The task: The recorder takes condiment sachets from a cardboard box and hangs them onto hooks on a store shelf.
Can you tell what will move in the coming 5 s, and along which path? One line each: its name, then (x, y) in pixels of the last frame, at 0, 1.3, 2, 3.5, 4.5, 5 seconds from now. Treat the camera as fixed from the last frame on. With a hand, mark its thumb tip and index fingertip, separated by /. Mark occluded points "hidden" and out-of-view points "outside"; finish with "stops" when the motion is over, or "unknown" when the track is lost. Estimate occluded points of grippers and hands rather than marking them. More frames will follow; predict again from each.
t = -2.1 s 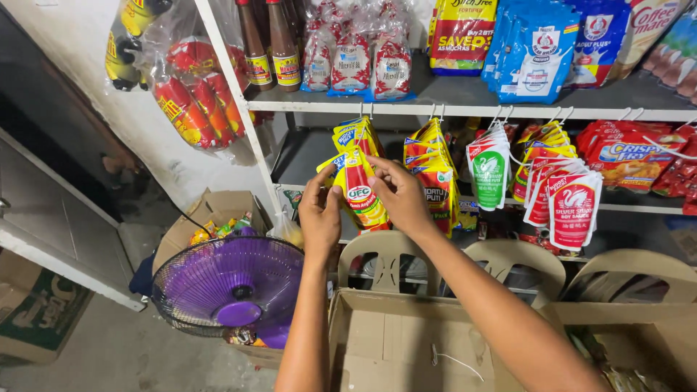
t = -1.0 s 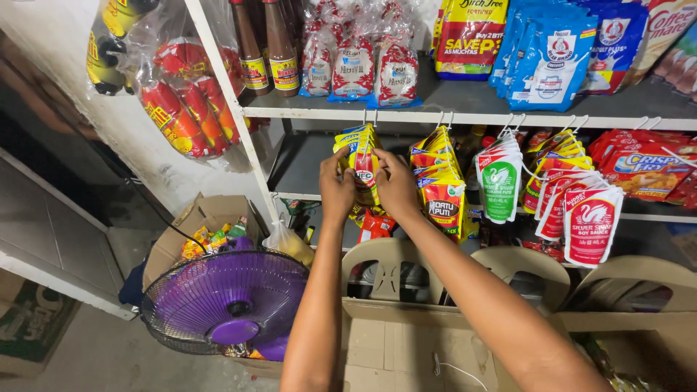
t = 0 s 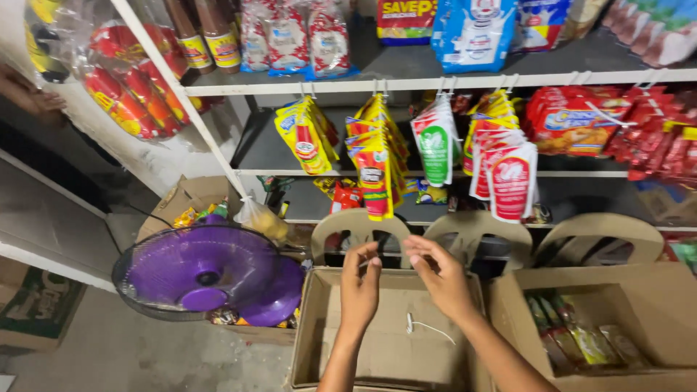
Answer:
yellow UFC ketchup sachet: hidden (610, 307) (610, 307) (559, 282) (678, 316) outside
left hand: (377, 261)/(375, 246) outside/(666, 389) (673, 387)/(667, 372) (577, 301)/(567, 286) (692, 335)/(668, 319) outside
right hand: (414, 260)/(411, 239) outside outside/(690, 363) (549, 284)/(549, 282) (683, 315)/(671, 305) outside

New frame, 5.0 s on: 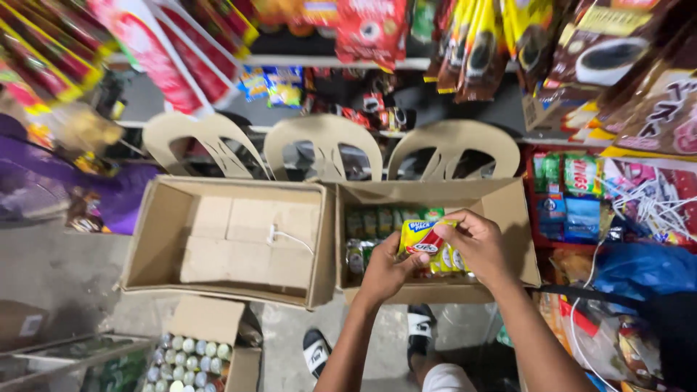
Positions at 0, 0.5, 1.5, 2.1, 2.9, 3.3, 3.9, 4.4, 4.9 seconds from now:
yellow UFC ketchup sachet: (426, 241) (366, 259) (184, 254) (70, 206) outside outside outside outside (5, 37)
left hand: (428, 257)/(423, 244) (344, 261)/(350, 249) (148, 284)/(161, 243) outside outside outside outside outside (8, 59)/outside
right hand: (440, 228)/(438, 222) (393, 254)/(392, 247) (210, 274)/(220, 236) (87, 223)/(92, 179) outside outside outside outside (10, 56)/outside

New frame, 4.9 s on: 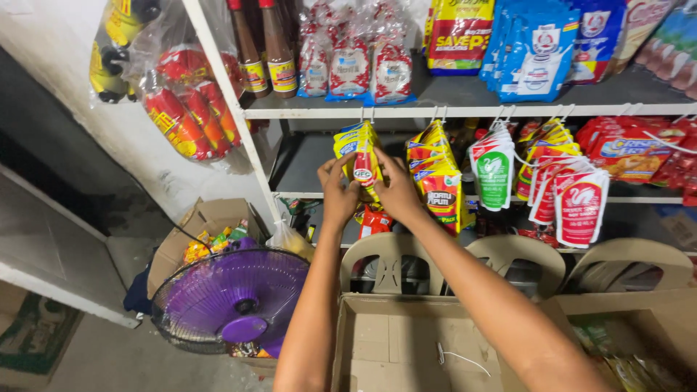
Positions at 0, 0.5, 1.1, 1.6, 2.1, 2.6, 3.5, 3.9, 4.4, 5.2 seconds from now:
green spaghetti sauce pouch: (592, 327) (592, 327) (592, 327) (592, 327) (592, 327) (592, 327) (592, 327) (592, 327) (592, 327) (611, 290)
green pineapple tidbits pouch: hidden hidden hidden (602, 334) (602, 334) (602, 334) (602, 334) (602, 334) (586, 302) (600, 295)
left hand: (355, 183)/(350, 155) (400, 252)/(385, 222) (511, 355)/(498, 321) outside/(618, 365) outside outside outside outside/(682, 380) (605, 342)/(595, 331) (574, 336)/(564, 327)
right hand: (376, 182)/(375, 148) (416, 261)/(414, 235) (547, 358)/(541, 337) outside/(669, 386) outside outside outside outside/(695, 355) (605, 328)/(584, 312) (607, 318)/(603, 315)

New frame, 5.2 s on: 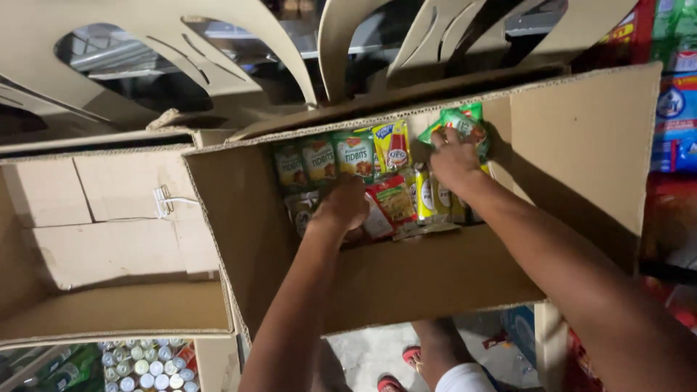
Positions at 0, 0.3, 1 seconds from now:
yellow UFC ketchup sachet: (393, 148) (403, 152) (408, 157)
green spaghetti sauce pouch: (468, 124) (489, 130) hidden
green pineapple tidbits pouch: (446, 133) (473, 144) (473, 144)
left hand: (359, 201)/(357, 186) (381, 166)/(378, 156) (390, 129)/(381, 133)
right hand: (437, 169)/(438, 163) (431, 154)/(426, 144) (417, 147)/(417, 130)

